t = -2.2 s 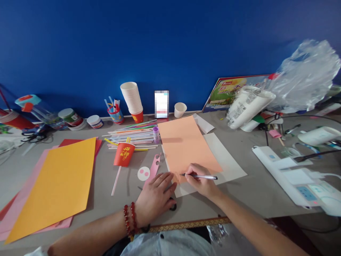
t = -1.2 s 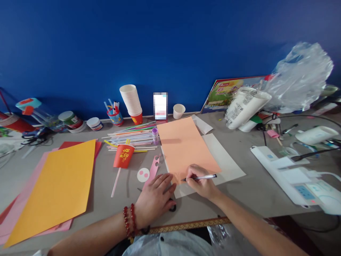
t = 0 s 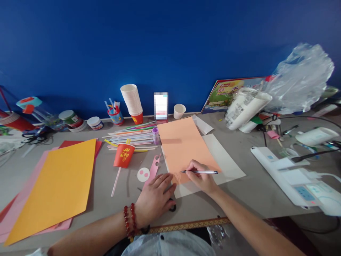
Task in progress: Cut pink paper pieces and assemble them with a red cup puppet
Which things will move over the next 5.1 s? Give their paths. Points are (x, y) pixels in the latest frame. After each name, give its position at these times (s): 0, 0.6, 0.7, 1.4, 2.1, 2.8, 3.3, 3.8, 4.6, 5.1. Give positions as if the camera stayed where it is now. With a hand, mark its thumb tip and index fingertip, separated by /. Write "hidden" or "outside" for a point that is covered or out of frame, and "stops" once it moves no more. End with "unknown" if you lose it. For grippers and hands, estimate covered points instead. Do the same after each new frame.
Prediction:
white paper snout with pink dots: (143, 174) (143, 174) (143, 174) (143, 174) (143, 174) (143, 174) (145, 168) stops
left hand: (175, 203)/(177, 186) (175, 203)/(177, 186) (175, 203)/(177, 186) (175, 202)/(177, 186) (175, 203)/(176, 186) (152, 195)/(154, 188) (147, 187)/(149, 175) (143, 183)/(150, 175) (166, 200)/(170, 190) (171, 196)/(176, 183)

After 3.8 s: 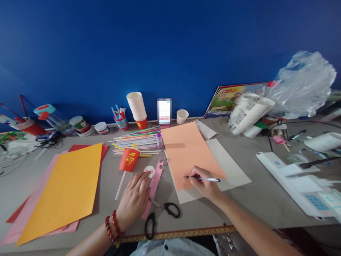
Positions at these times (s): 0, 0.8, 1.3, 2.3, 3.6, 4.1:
left hand: (147, 187)/(154, 180) (170, 205)/(174, 196) (175, 202)/(180, 189) stops

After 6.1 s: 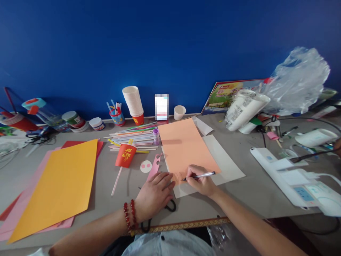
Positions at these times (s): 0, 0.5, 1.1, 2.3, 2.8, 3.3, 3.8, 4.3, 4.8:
right hand: (189, 176)/(193, 180) (189, 175)/(193, 180) (189, 174)/(193, 180) (186, 172)/(186, 175) (185, 173)/(187, 176) (186, 170)/(187, 170) (186, 171)/(187, 174) (184, 174)/(185, 175) (185, 175)/(188, 179)

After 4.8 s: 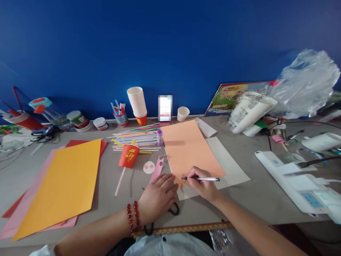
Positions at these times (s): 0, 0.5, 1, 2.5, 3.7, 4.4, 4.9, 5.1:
black and clear pen: (201, 178) (200, 180) (200, 179) (193, 159) (201, 163) (201, 165) (199, 165) (194, 164)
red cup puppet with straws: (129, 156) (129, 156) (129, 156) (128, 152) (126, 156) (122, 159) stops
left hand: (176, 199)/(179, 186) (176, 200)/(179, 186) (176, 200)/(179, 186) (146, 159)/(149, 160) (142, 169)/(148, 169) (156, 179)/(158, 184) (161, 187)/(158, 187) (171, 212)/(173, 194)
right hand: (189, 177)/(192, 182) (188, 177)/(189, 183) (188, 177)/(190, 181) (183, 158)/(182, 159) (193, 162)/(191, 162) (193, 163)/(192, 163) (191, 163)/(189, 164) (189, 164)/(181, 158)

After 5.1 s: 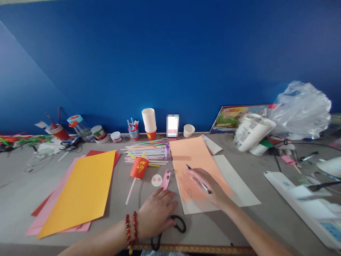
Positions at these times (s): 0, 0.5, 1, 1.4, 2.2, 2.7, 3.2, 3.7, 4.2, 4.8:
black and clear pen: (199, 179) (203, 176) (206, 174) (219, 178) (206, 187) (208, 202) (204, 163) (173, 156) (173, 161) (173, 161)
pen cap: hidden hidden hidden (170, 165) (177, 185) (179, 205) (187, 152) (179, 152) (173, 153) (173, 153)
peach paper sheet: (198, 166) (202, 173) (202, 168) stops
left hand: (177, 228)/(179, 209) (169, 145)/(169, 140) (173, 134)/(172, 133) (164, 162)/(169, 161) (171, 184)/(177, 183) (180, 207)/(182, 207) (164, 180)/(164, 181) (165, 203)/(156, 213) (130, 141)/(131, 143) (134, 122)/(137, 121)
right hand: (194, 179)/(186, 173) (199, 175)/(193, 169) (201, 172)/(195, 165) (211, 172)/(208, 177) (199, 181)/(197, 187) (197, 196)/(195, 205) (198, 161)/(192, 160) (175, 160)/(171, 159) (183, 168)/(177, 167) (193, 177)/(187, 177)

